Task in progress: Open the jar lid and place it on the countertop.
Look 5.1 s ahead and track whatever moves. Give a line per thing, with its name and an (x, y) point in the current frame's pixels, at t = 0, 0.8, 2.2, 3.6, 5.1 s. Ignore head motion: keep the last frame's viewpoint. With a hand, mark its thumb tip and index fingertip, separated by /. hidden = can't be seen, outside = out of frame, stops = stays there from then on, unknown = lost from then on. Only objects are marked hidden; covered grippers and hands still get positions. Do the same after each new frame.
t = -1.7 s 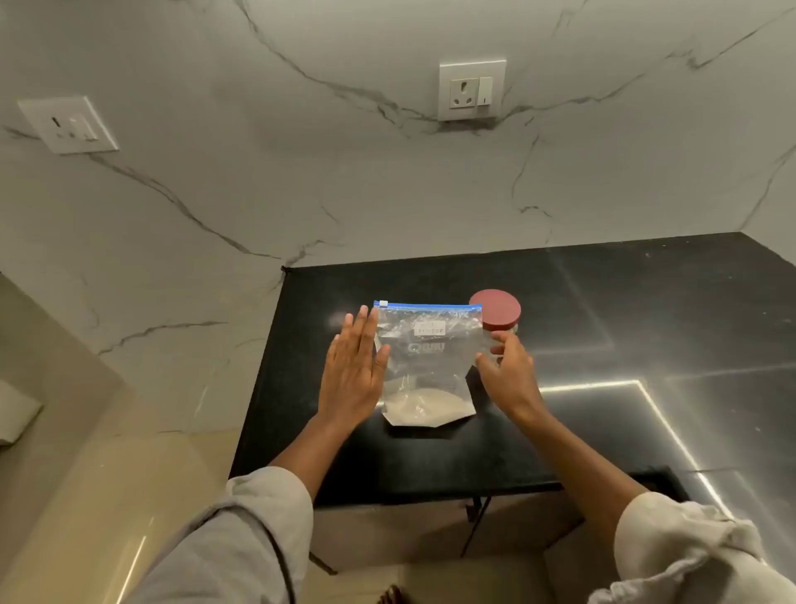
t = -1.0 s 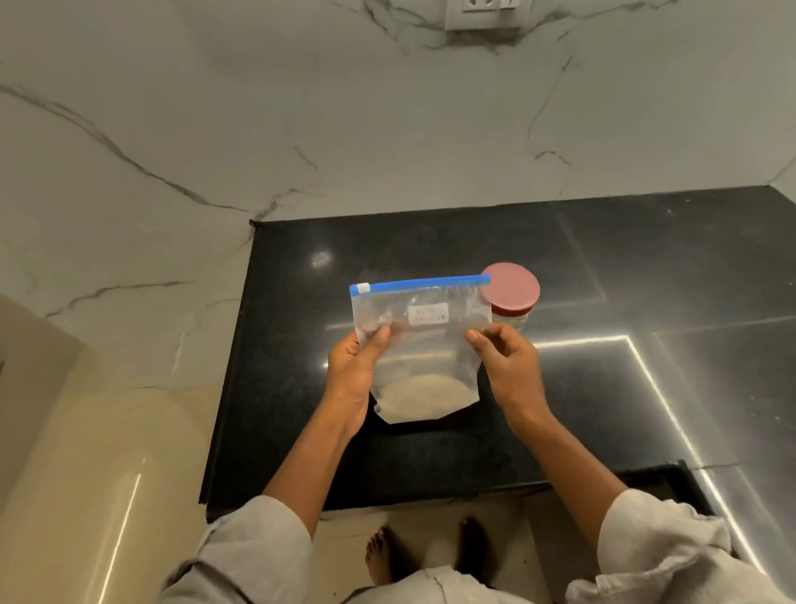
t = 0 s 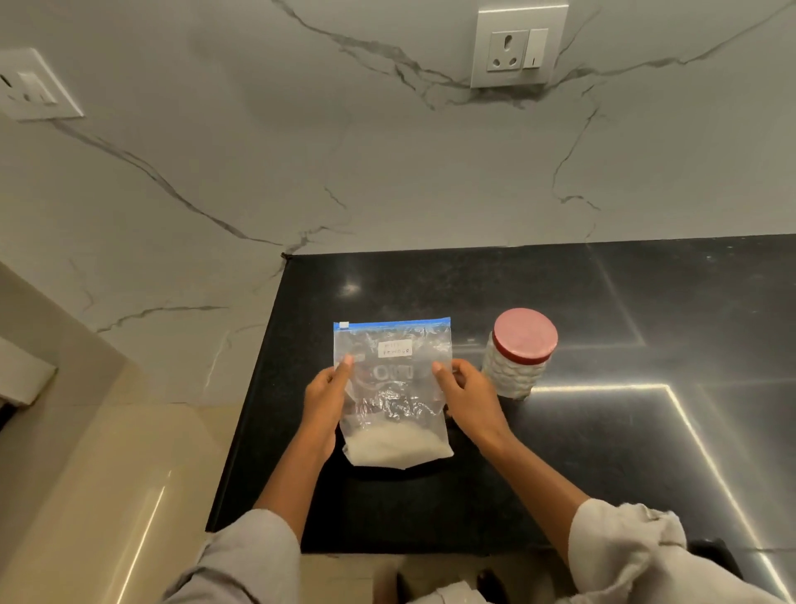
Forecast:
clear textured jar: (514, 370) (506, 376) (505, 396) (504, 376) (499, 379)
red jar lid: (525, 335) (513, 337) (516, 362) (508, 338) (507, 347)
left hand: (351, 359)/(354, 368) (483, 377)/(476, 341) (499, 356)/(534, 364) (492, 334)/(527, 352) (492, 336)/(516, 352)
right hand: (436, 363)/(433, 367) (493, 358)/(517, 305) (485, 394)/(485, 324) (519, 372)/(473, 306) (518, 386)/(475, 314)

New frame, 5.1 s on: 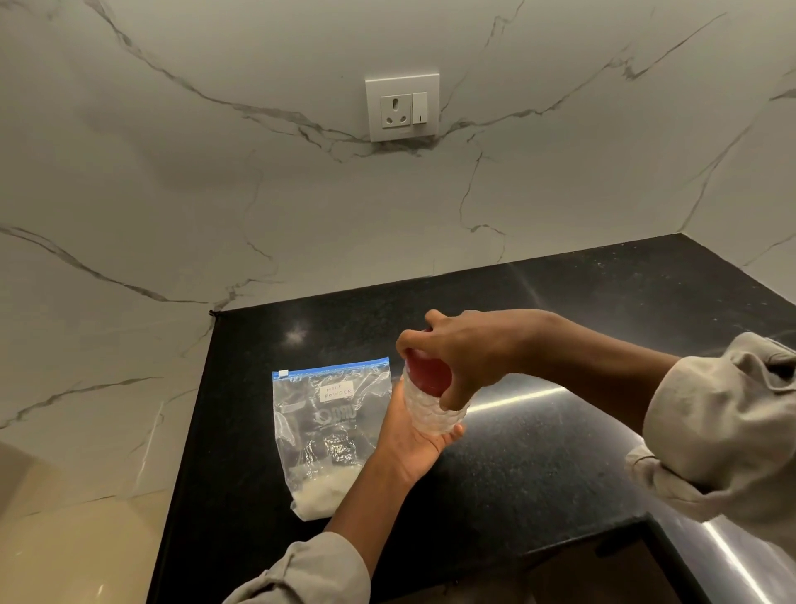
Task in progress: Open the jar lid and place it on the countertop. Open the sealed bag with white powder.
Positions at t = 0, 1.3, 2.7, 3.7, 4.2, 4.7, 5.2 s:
clear zip bag of white powder with blue seal: (331, 433) (331, 433) (331, 433) (340, 437) (330, 434) (320, 436) (339, 418)
clear textured jar: (434, 403) (457, 390) (448, 408) stops
red jar lid: (430, 371) (508, 362) (506, 418) stops
left hand: (420, 363)/(446, 374) (483, 429)/(439, 367) (490, 454)/(416, 388) (278, 385)/(280, 377) (266, 375)/(270, 377) (230, 403)/(233, 403) (289, 392)/(291, 382)
right hand: (444, 407)/(397, 345) (504, 362)/(513, 333) (541, 379)/(543, 375) (275, 375)/(274, 360) (281, 377)/(259, 361) (380, 381)/(374, 373) (389, 369)/(374, 359)

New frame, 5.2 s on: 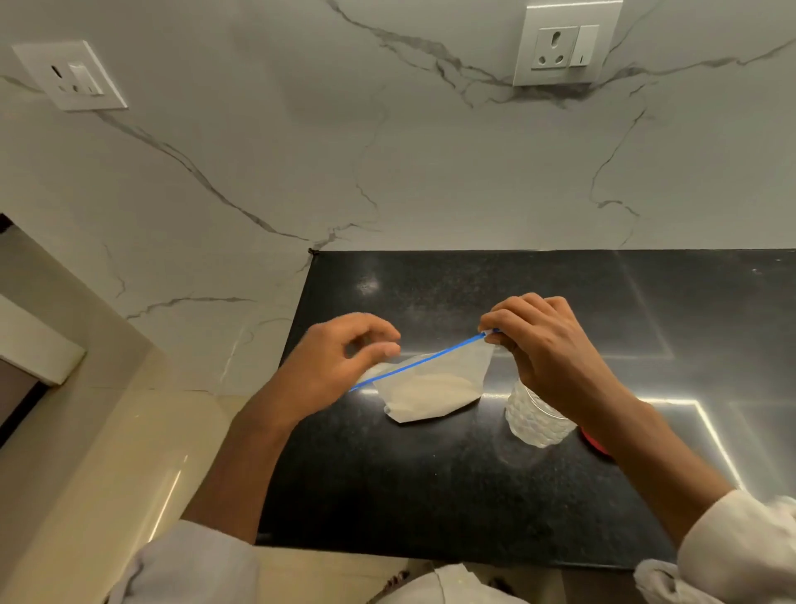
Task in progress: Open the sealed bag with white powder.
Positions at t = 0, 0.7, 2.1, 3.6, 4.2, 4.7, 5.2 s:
clear zip bag of white powder with blue seal: (432, 380) (447, 380) (452, 394) (453, 398) (445, 411) (452, 411) (397, 341)
left hand: (396, 344)/(397, 335) (462, 384)/(461, 380) (465, 377)/(470, 377) (460, 355)/(447, 353) (431, 350)/(429, 350) (443, 358)/(441, 354) (391, 290)/(396, 288)
right hand: (496, 342)/(483, 329) (466, 360)/(454, 377) (475, 372)/(463, 381) (477, 391)/(479, 401) (481, 451)/(504, 490) (483, 443)/(492, 478) (418, 351)/(407, 370)

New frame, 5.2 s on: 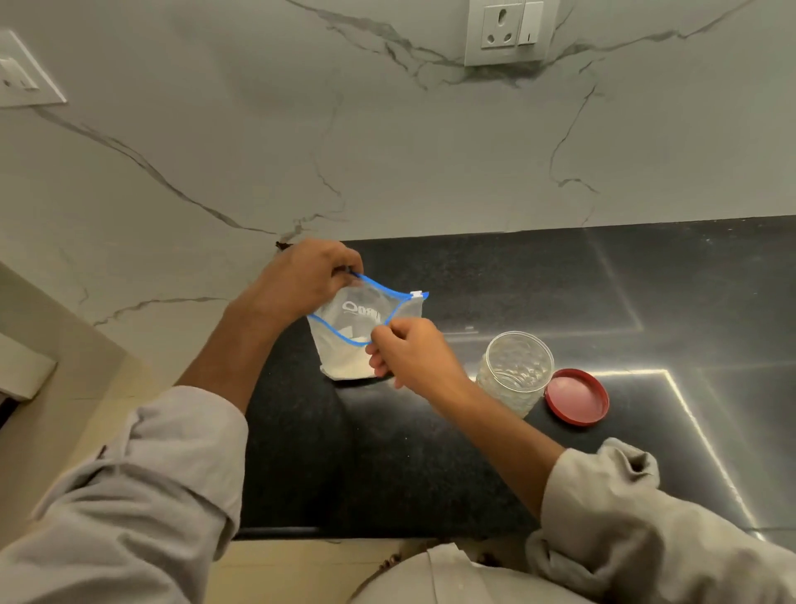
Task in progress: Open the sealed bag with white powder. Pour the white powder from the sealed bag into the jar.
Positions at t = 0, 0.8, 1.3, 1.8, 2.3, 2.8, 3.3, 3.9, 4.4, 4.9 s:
clear zip bag of white powder with blue seal: (361, 326) (364, 325) (370, 326) (423, 298) (456, 300) (461, 317) (461, 300) (463, 296) (472, 280) (511, 288)
clear textured jar: (514, 372) (437, 399) (430, 409) stops
left hand: (351, 276)/(357, 274) (331, 277)/(330, 269) (366, 283)/(364, 282) (430, 253)/(426, 252) (445, 262)/(443, 261) (415, 324)/(409, 318) (403, 311)/(404, 313) (409, 316)/(411, 314) (430, 261)/(432, 260) (445, 294)/(450, 281)
right hand: (378, 335)/(368, 354) (420, 426)/(446, 341) (417, 390)/(459, 316) (449, 314)/(459, 279) (494, 313)/(491, 311) (512, 322)/(511, 311) (528, 292)/(522, 288) (532, 288)/(529, 279) (552, 252)/(542, 243) (594, 234)/(587, 229)

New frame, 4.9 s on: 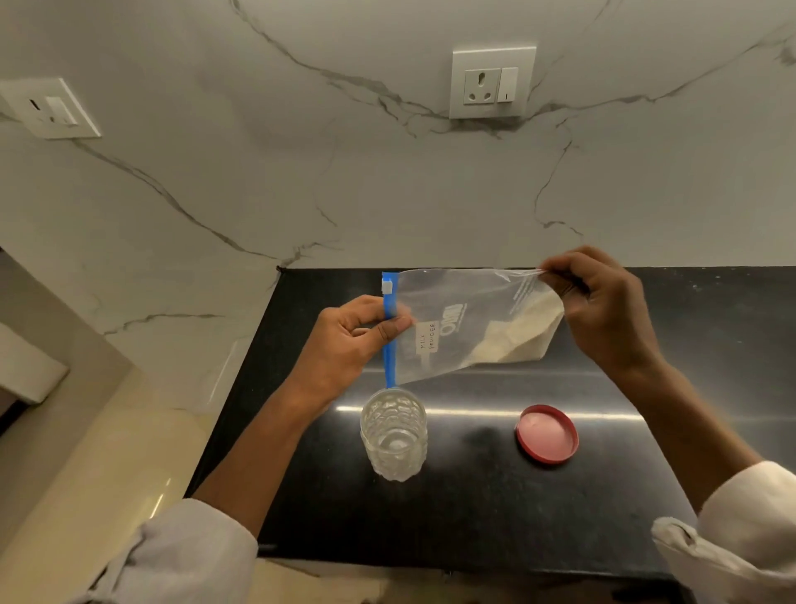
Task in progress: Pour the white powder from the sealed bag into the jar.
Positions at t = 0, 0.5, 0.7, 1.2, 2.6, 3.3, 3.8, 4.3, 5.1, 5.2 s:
clear zip bag of white powder with blue seal: (466, 323) (477, 330) (475, 352) (476, 361) (461, 361) (456, 357) (452, 358) (447, 355) (440, 344) (439, 346)
left hand: (401, 324)/(410, 312) (415, 322)/(416, 309) (414, 343)/(414, 325) (394, 360)/(399, 351) (379, 386)/(380, 372) (374, 399)/(377, 378) (372, 402)/(377, 385) (371, 401)/(375, 381) stops
right hand: (547, 276)/(541, 271) (587, 291)/(573, 278) (586, 306)/(577, 302) (595, 313)/(575, 305) (564, 302)/(547, 298) (552, 299)/(538, 295) (544, 293)/(532, 285) (534, 282)/(519, 275) (526, 262)/(506, 264) (519, 264)/(503, 264)

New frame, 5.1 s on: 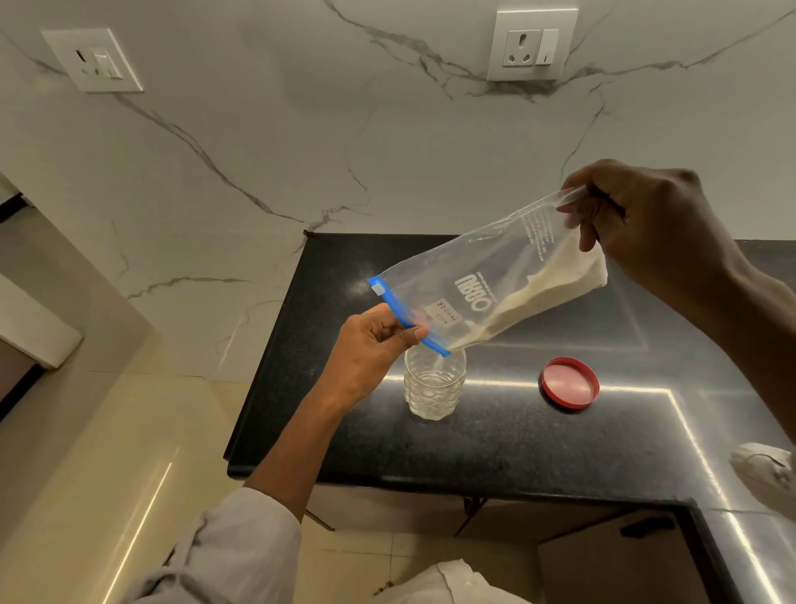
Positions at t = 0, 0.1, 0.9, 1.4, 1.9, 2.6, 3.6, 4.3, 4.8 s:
clear zip bag of white powder with blue seal: (494, 276) (493, 278) (486, 282) (483, 287) (483, 289) (481, 291) (480, 281) stops
left hand: (421, 329)/(421, 314) (420, 330)/(420, 316) (416, 334)/(418, 321) stops
right hand: (585, 194)/(564, 198) (578, 196)/(561, 198) (562, 196)/(550, 200) (553, 206)/(542, 207) (554, 204)/(541, 209) (546, 210)/(530, 208) (557, 198)/(537, 191) (549, 199)/(531, 188) (554, 191)/(535, 184)

